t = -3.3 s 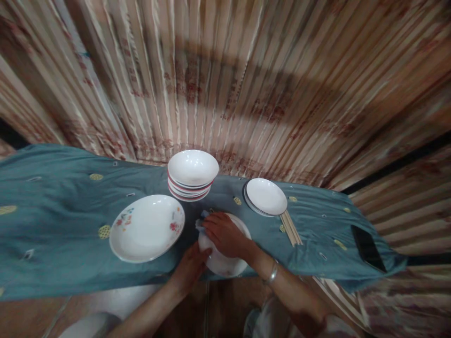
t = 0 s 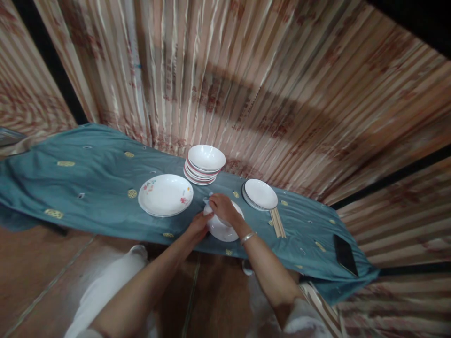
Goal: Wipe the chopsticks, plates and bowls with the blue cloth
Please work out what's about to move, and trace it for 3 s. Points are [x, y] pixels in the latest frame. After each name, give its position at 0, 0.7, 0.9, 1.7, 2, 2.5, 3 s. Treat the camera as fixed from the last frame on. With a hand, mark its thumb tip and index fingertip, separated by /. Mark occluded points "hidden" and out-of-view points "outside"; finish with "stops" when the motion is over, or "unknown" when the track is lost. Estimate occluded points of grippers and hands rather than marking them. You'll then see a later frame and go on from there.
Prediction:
blue cloth: [208, 199] [221, 195] [227, 195] [240, 207] [241, 210] [242, 215] [241, 223]
right hand: [211, 201]/[208, 205] [224, 197]/[220, 198] [228, 198]/[224, 197] [241, 212]/[240, 206] [241, 215]/[241, 209] [240, 221]/[243, 213] [232, 232]/[242, 221]

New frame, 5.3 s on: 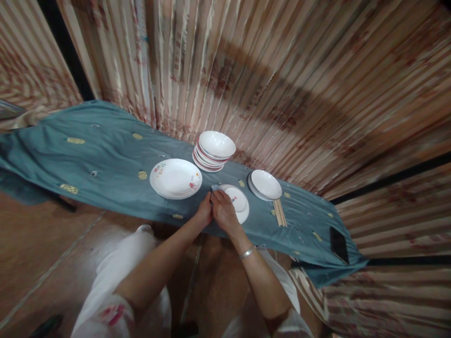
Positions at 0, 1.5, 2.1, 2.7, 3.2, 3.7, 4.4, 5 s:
blue cloth: [215, 189] [225, 183] [237, 186] [245, 196] [247, 203] [246, 210] [236, 219] [225, 213]
right hand: [213, 201]/[208, 198] [229, 184]/[225, 186] [239, 188]/[235, 188] [247, 198]/[244, 195] [248, 208]/[248, 202] [242, 217]/[248, 210] [227, 228]/[239, 217] [218, 230]/[222, 214]

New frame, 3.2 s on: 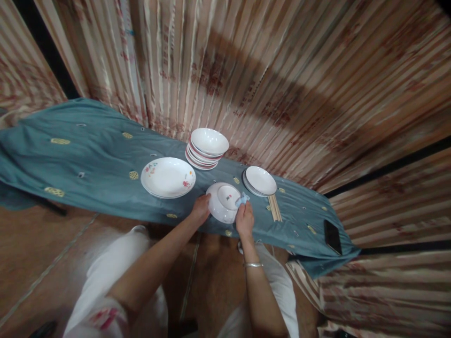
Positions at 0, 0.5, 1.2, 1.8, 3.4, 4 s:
blue cloth: [242, 200] [241, 207] [231, 216] [220, 211] [212, 190] [224, 186]
right hand: [243, 205]/[243, 199] [237, 214]/[243, 206] [222, 225]/[234, 214] [213, 228]/[217, 212] [215, 193]/[211, 185] [226, 187]/[225, 181]

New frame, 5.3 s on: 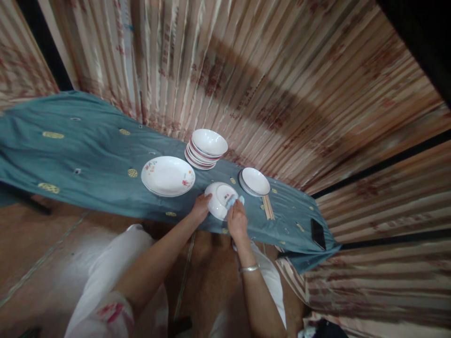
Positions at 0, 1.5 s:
blue cloth: [233, 201] [224, 188]
right hand: [232, 207]/[232, 201] [225, 194]/[223, 186]

